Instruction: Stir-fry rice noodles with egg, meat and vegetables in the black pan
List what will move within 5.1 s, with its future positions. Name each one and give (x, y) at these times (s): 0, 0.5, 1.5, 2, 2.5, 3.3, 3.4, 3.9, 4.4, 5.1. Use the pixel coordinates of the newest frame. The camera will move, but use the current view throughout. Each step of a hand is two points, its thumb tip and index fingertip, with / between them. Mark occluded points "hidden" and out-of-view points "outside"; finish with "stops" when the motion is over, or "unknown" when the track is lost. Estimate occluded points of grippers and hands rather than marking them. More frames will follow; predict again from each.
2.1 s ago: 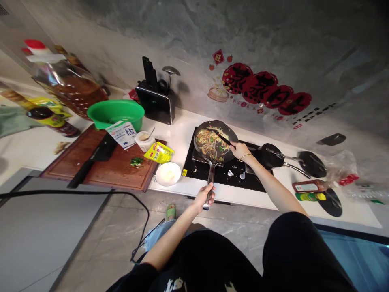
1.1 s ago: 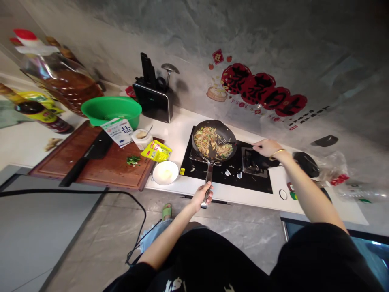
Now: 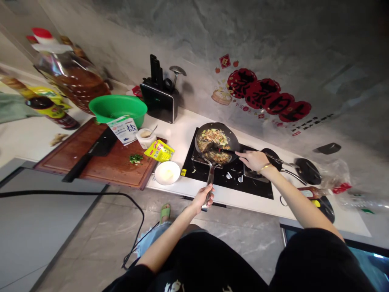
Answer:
black spatula: (227, 151) (231, 153) (238, 159) (233, 149) (228, 140) (228, 143) (226, 141) (229, 151) (229, 160) hidden
left hand: (212, 183)/(214, 190) (212, 183)/(214, 190) (212, 183)/(213, 191) (212, 183)/(214, 191) (211, 182)/(213, 190) (212, 183)/(213, 190) (212, 183)/(213, 190) (212, 183)/(213, 191) (210, 180)/(210, 189) outside

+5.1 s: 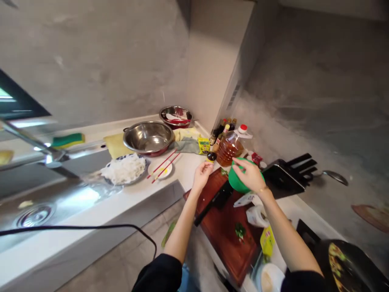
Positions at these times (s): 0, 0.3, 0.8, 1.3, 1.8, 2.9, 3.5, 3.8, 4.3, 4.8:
small seasoning bottle with black flip cap: hidden (210, 132) (207, 128) (274, 195) outside outside outside outside stops
left hand: (214, 165)/(214, 165) (202, 142)/(203, 143) (201, 133)/(200, 130) (269, 206)/(267, 191) outside outside outside/(358, 283) outside/(365, 281) outside/(367, 284) outside/(368, 285)
right hand: (235, 166)/(232, 159) (213, 130)/(214, 128) (211, 127)/(214, 125) (302, 205)/(293, 193) outside outside outside outside outside unknown

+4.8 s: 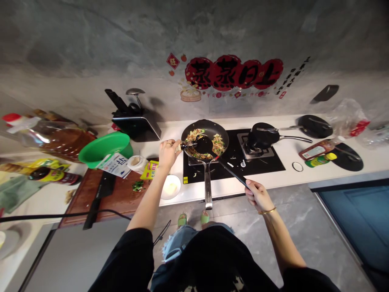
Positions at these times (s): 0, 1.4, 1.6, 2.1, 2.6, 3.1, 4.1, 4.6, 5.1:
black spatula: (230, 171) (223, 146) (209, 138) (232, 146) (222, 136) (208, 138) hidden hidden hidden
small seasoning bottle with black flip cap: (183, 146) (171, 158) (172, 161) (169, 162) (167, 168) (162, 173) outside (32, 158) hidden
left hand: (181, 150)/(181, 141) (177, 164)/(172, 158) (178, 167)/(174, 162) (175, 168)/(171, 163) (177, 171)/(158, 159) (173, 175)/(150, 161) (12, 187)/outside (45, 157)/(44, 154) outside
right hand: (247, 180)/(250, 189) (233, 150)/(232, 144) (217, 142)/(218, 139) (244, 145)/(241, 141) (233, 138)/(233, 134) (219, 143)/(219, 139) outside (5, 156)/(17, 155) outside

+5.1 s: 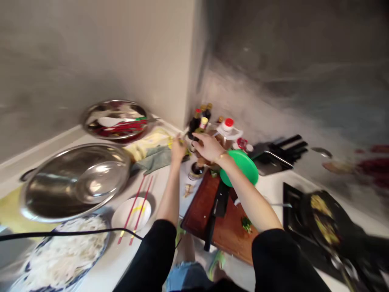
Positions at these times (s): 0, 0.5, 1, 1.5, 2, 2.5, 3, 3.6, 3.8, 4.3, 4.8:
black spatula: hidden (363, 261) (380, 264) (376, 252) outside outside (385, 249) (378, 244) outside (376, 240) (384, 250)
left hand: (181, 140)/(186, 145) outside outside outside stops
right hand: (197, 145)/(194, 139) outside outside outside/(379, 256) outside outside outside outside/(381, 246) outside outside/(382, 244) outside

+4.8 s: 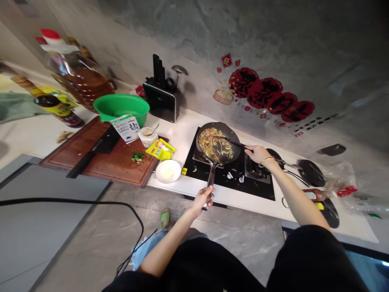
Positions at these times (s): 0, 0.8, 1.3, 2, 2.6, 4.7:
black spatula: (235, 144) (239, 155) (244, 148) (235, 151) (232, 144) hidden
right hand: (245, 149)/(243, 146) (254, 159)/(250, 155) (259, 151)/(256, 150) (250, 157)/(246, 153) (243, 151)/(242, 148) unknown

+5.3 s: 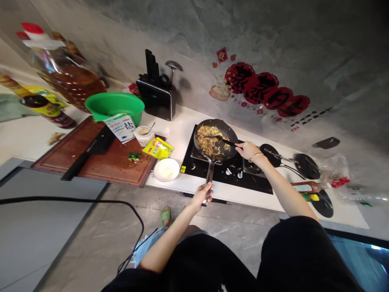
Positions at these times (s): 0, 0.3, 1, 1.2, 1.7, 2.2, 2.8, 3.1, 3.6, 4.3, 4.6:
black spatula: (227, 141) (233, 152) (231, 139) (230, 135) (243, 152) (234, 141) (238, 145) (227, 134) (227, 139) (226, 146) (232, 141)
right hand: (237, 148)/(235, 144) (245, 154)/(241, 150) unknown

